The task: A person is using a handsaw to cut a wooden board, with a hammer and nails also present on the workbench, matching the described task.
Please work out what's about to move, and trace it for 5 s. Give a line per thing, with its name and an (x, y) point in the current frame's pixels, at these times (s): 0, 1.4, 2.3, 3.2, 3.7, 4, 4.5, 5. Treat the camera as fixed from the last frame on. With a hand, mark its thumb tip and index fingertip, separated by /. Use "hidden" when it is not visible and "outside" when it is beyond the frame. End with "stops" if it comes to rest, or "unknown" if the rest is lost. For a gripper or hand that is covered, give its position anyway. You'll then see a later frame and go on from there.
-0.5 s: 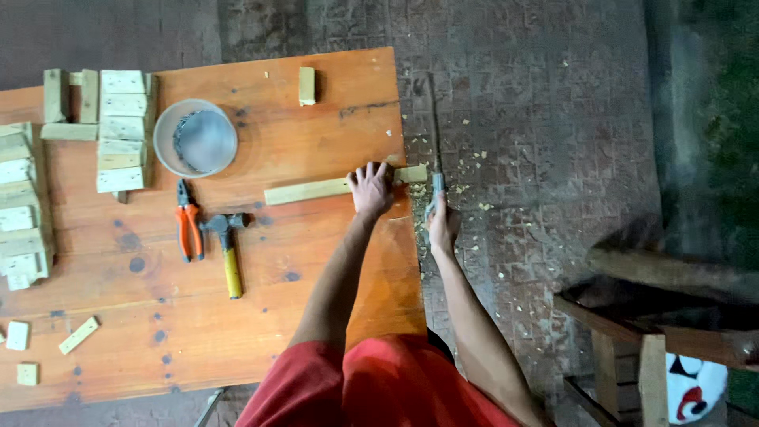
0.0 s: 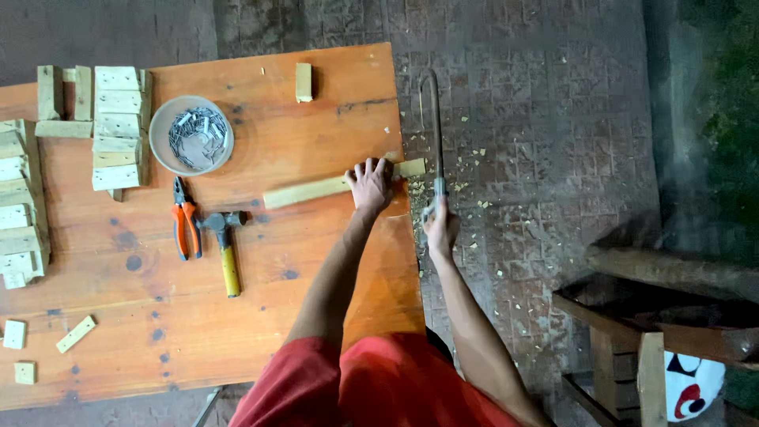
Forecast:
metal hacksaw: (438, 152) (442, 191) (442, 149) (444, 195) (444, 187) (440, 148) (448, 186) (445, 188)
right hand: (440, 190)/(427, 215) (446, 234)/(437, 256) (443, 183)/(429, 211) (451, 239)/(440, 271) (448, 229)/(441, 256) (442, 186)/(429, 211) (456, 220)/(443, 247) (452, 229)/(441, 255)

